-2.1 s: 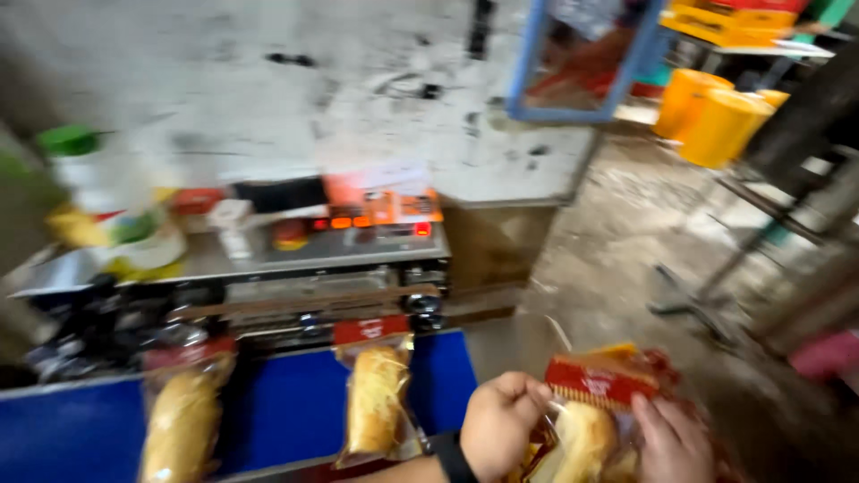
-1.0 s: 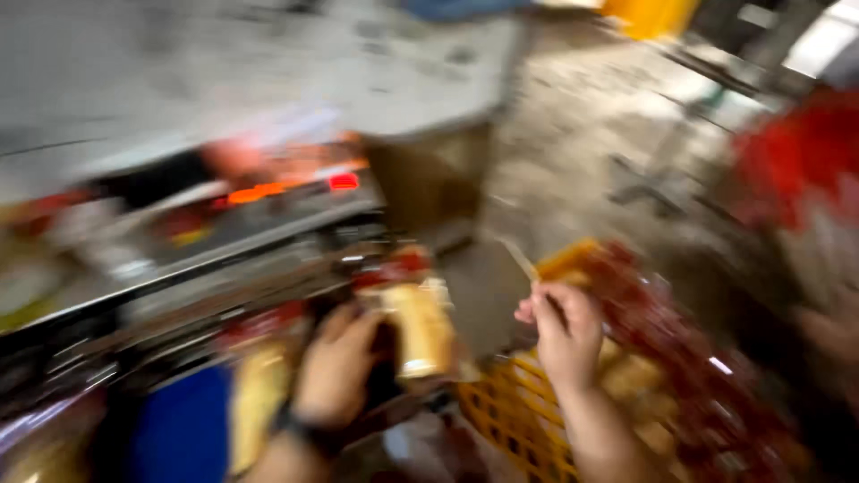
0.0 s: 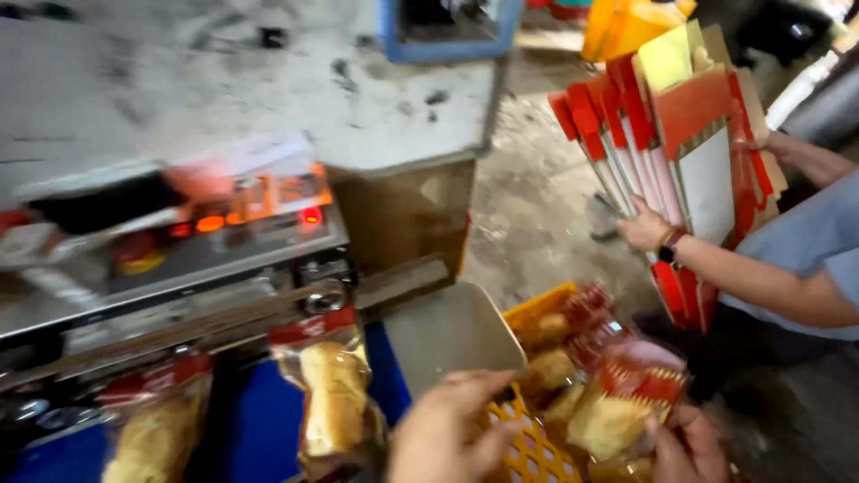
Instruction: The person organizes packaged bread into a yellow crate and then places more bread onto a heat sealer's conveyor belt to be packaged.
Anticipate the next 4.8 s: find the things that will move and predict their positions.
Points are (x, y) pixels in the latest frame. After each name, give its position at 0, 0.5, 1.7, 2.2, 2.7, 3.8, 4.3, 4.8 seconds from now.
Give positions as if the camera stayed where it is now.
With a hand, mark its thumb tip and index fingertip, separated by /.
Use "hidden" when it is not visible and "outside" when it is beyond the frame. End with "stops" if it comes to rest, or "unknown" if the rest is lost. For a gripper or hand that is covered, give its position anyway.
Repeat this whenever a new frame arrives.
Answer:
packaged cheese roll: (620, 409) (498, 412) (403, 350) (338, 374) stops
packaged cheese roll: hidden hidden hidden hidden hidden (459, 367) (442, 365) (457, 396)
left hand: (508, 427)/(501, 375) (480, 405)/(461, 391) (329, 317)/(332, 325) (374, 388)/(329, 340) (531, 435)/(516, 384) (384, 329)/(404, 336) (331, 335)/(292, 292) (392, 332)/(380, 335)
right hand: (649, 421)/(652, 411) (540, 383)/(528, 366) (408, 300)/(411, 308) (690, 460)/(696, 461) outside (481, 322)/(471, 313) (447, 313)/(444, 306) (451, 338)/(453, 326)

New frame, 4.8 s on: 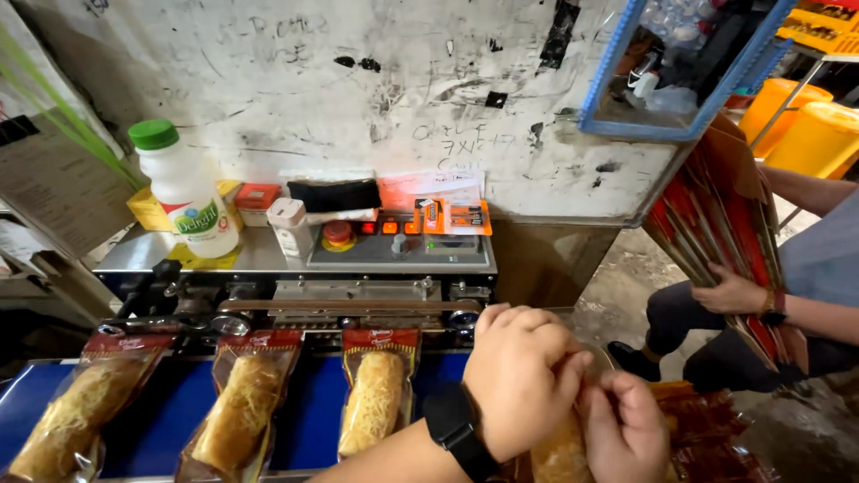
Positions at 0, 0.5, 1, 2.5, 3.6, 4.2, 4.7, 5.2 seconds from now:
packaged cheese roll: (564, 449) (538, 420) (511, 405) (224, 374) stops
packaged cheese roll: hidden hidden hidden outside (535, 401) (508, 403) (356, 393) (356, 393)
left hand: (582, 364)/(567, 363) (514, 361)/(505, 345) (469, 341)/(472, 348) outside (477, 375)/(484, 350) (460, 352)/(454, 357) (620, 477)/(586, 407) outside/(692, 463)
right hand: (589, 389)/(591, 378) (585, 352)/(564, 348) (540, 331)/(539, 338) outside (554, 330)/(547, 333) (645, 401)/(630, 398) outside outside

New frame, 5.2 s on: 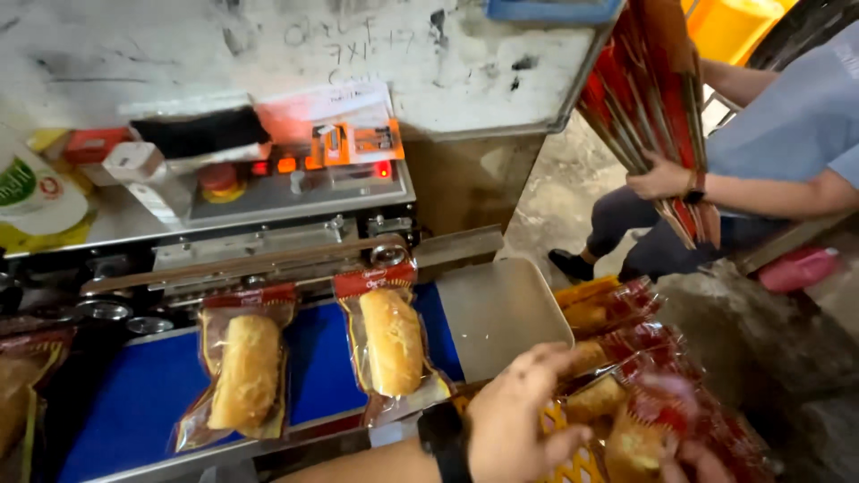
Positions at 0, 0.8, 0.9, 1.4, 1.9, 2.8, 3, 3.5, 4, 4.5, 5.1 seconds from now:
packaged cheese roll: (644, 436) (499, 339) (482, 333) (457, 320) (440, 322) (364, 344) stops
packaged cheese roll: hidden hidden hidden hidden hidden hidden hidden (646, 350) (540, 356) (506, 337) (457, 321)
left hand: (580, 438)/(581, 358) (445, 290)/(450, 299) (422, 280)/(427, 286) (397, 280)/(399, 276) (371, 331)/(371, 297) (416, 338)/(369, 276) (484, 374)/(473, 322) (566, 388)/(563, 331) (532, 364)/(528, 331) (446, 308)/(454, 309) (405, 296)/(400, 285)
right hand: (650, 470)/(653, 448) (532, 284)/(525, 282) (501, 273)/(498, 266) (467, 263)/(468, 244) (437, 267)/(437, 260) (633, 397)/(642, 392) (608, 391)/(623, 381) (673, 368)/(681, 339) (569, 389)/(564, 370) (539, 293)/(539, 296) (455, 260)/(457, 271)

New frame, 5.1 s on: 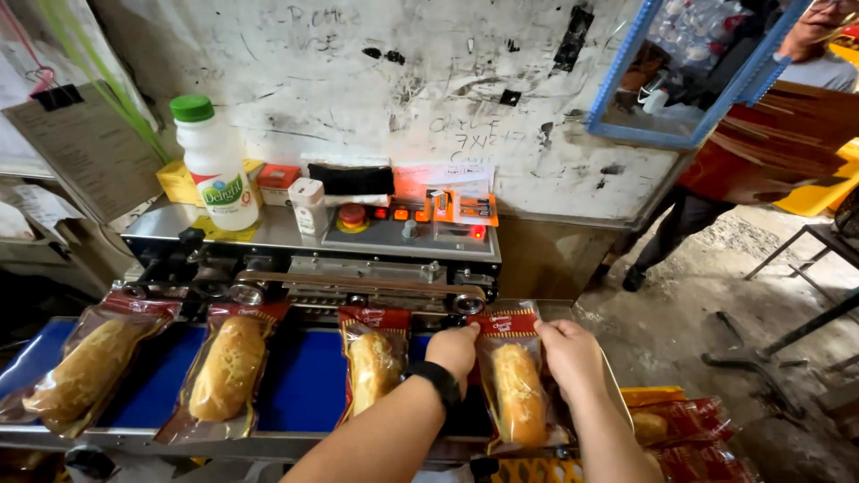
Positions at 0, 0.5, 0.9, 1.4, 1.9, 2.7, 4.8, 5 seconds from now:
packaged cheese roll: (517, 389) (472, 402) (428, 399) stops
packaged cheese roll: hidden hidden hidden (771, 457) (637, 455) (513, 405) (453, 350) (453, 350)
left hand: (481, 348)/(477, 337) (452, 382)/(470, 340) (516, 386)/(473, 328) (601, 430)/(597, 377) (589, 398)/(587, 403) (465, 342)/(466, 350) (612, 437)/(607, 416) (655, 443)/(654, 427)
right hand: (540, 322)/(538, 333) (687, 421)/(683, 416) outside outside (679, 416)/(668, 410) (536, 336)/(535, 355) unknown

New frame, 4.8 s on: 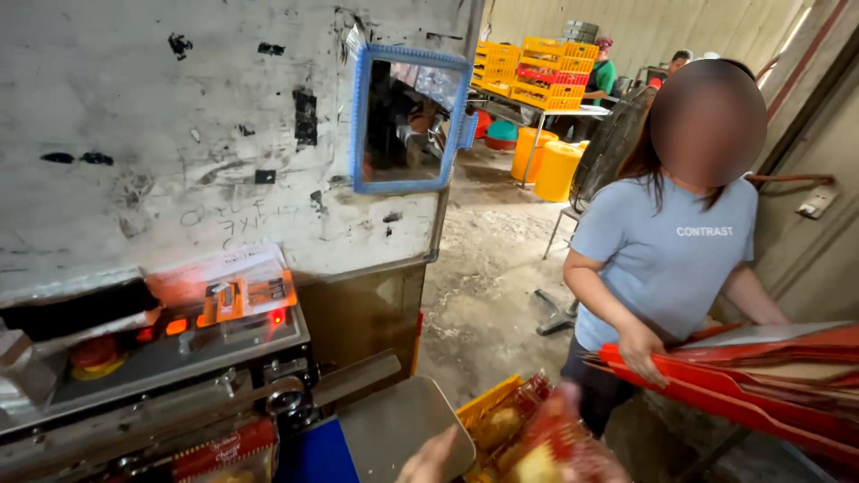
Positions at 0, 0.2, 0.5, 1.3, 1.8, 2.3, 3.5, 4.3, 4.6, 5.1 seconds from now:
packaged cheese roll: hidden (472, 462) (461, 469) (428, 464) (423, 447) (389, 449) outside stops
packaged cheese roll: hidden hidden hidden hidden hidden hidden outside outside outside (418, 471)
left hand: (447, 463)/(443, 442) (456, 463)/(461, 444) outside/(437, 454) (361, 452)/(358, 452) (327, 425)/(340, 422) (286, 432)/(295, 430) outside outside outside (344, 461)/(348, 460)

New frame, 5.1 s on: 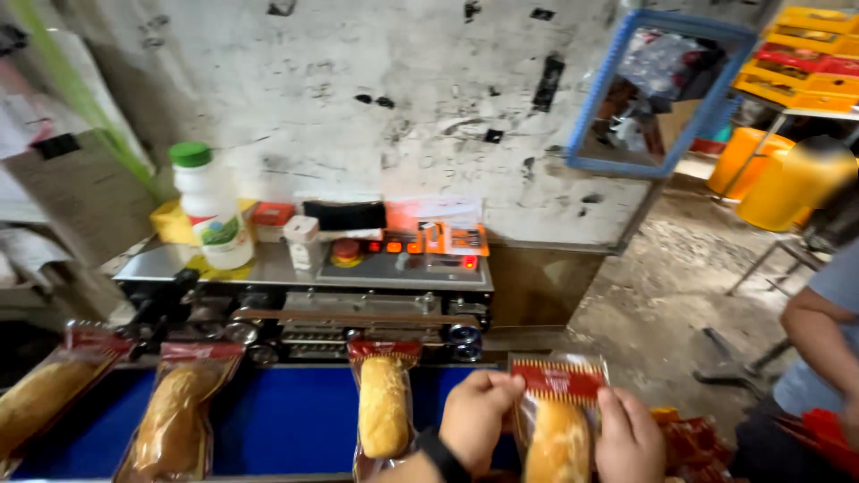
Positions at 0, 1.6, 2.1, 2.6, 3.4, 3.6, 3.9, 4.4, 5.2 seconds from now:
packaged cheese roll: (557, 429) (437, 391) hidden hidden hidden hidden hidden hidden hidden
packaged cheese roll: hidden hidden (147, 447) (147, 447) (147, 447) (147, 447) (147, 447) (103, 472) outside
left hand: (519, 381)/(520, 383) outside unknown

